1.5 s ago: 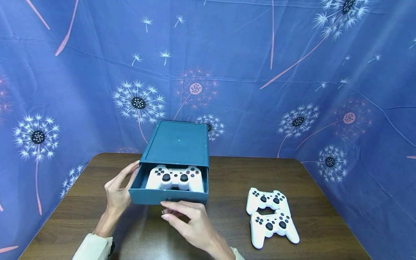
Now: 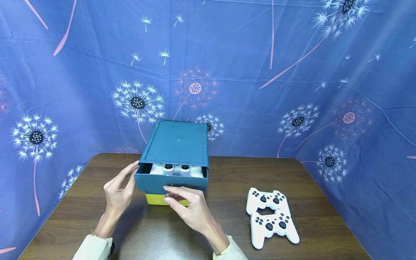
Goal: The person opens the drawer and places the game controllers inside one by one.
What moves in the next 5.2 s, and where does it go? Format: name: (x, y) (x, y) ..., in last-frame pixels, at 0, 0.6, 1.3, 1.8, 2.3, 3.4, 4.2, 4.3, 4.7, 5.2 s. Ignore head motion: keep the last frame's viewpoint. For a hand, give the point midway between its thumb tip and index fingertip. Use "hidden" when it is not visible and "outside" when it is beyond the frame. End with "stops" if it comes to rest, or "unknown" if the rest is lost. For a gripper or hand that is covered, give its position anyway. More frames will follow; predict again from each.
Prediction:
teal plastic drawer: (171, 183) (172, 178) (173, 176) (173, 174) stops
teal plastic drawer: hidden (163, 190) (163, 190) (163, 190) (163, 190) (163, 190) (172, 187) stops
right hand: (167, 196) (169, 192) (170, 188) (170, 185) (170, 183) (184, 192) (172, 200) stops

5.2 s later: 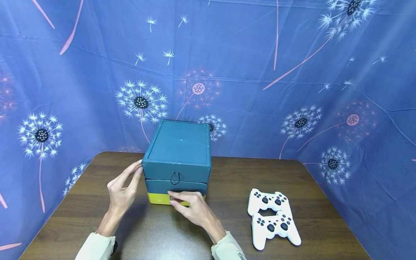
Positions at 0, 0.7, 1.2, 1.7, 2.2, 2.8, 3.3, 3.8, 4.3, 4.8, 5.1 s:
teal plastic drawer: (176, 186) (176, 188) (176, 189) (175, 193) (174, 196) (174, 199) (173, 202) (172, 204) (172, 208) stops
right hand: (172, 200) (171, 202) (171, 204) (170, 208) (169, 214) (168, 220) (167, 227) (166, 232) (166, 237) (165, 241) (165, 243)

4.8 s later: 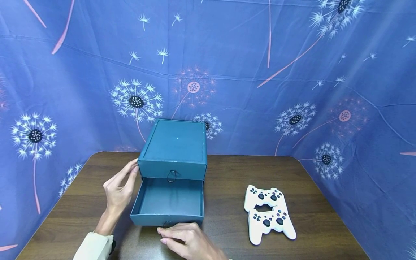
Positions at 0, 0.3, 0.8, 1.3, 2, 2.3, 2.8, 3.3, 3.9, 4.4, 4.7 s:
right hand: (163, 239) (163, 241) (168, 245) (181, 248) (212, 236) (220, 231) (239, 222) (257, 218) (275, 213) (283, 210) (287, 208)

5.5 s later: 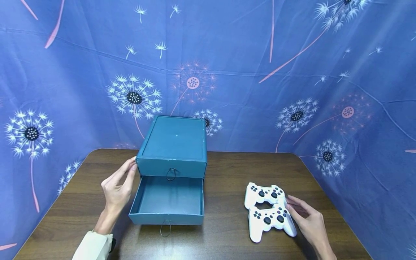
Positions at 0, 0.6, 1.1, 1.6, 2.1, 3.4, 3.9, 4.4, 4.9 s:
white game controller: (266, 194) (266, 194) (266, 194) (267, 193) (267, 193) (270, 190) (265, 190) (259, 192) (248, 192)
right hand: (293, 204) (295, 204) (293, 206) (289, 204) (288, 203) (291, 201) (288, 200) (282, 202) (273, 202)

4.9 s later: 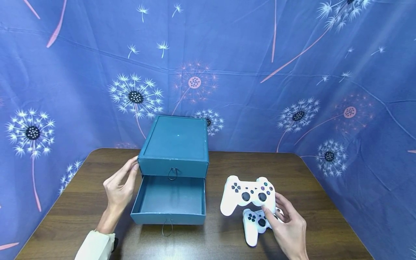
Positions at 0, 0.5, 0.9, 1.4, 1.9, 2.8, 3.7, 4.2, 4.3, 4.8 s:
white game controller: (250, 192) (227, 192) (212, 191) (199, 191) (194, 192) (184, 188) (178, 186) (178, 186) (177, 190) (176, 191)
right hand: (274, 202) (251, 203) (236, 201) (223, 200) (218, 200) (208, 196) (202, 195) (202, 197) (202, 197) (199, 199)

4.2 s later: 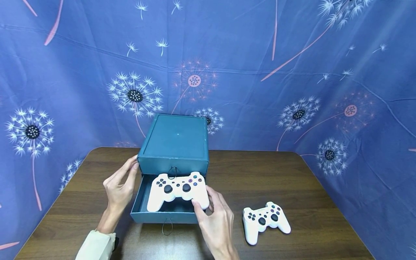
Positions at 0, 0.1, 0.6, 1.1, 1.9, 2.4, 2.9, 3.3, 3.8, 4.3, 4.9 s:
white game controller: (177, 186) (177, 189) (176, 191) (175, 191) (174, 192) stops
right hand: (202, 196) (201, 196) (199, 198) (198, 199) (198, 199) (197, 198) (183, 220) (171, 238) (166, 236) stops

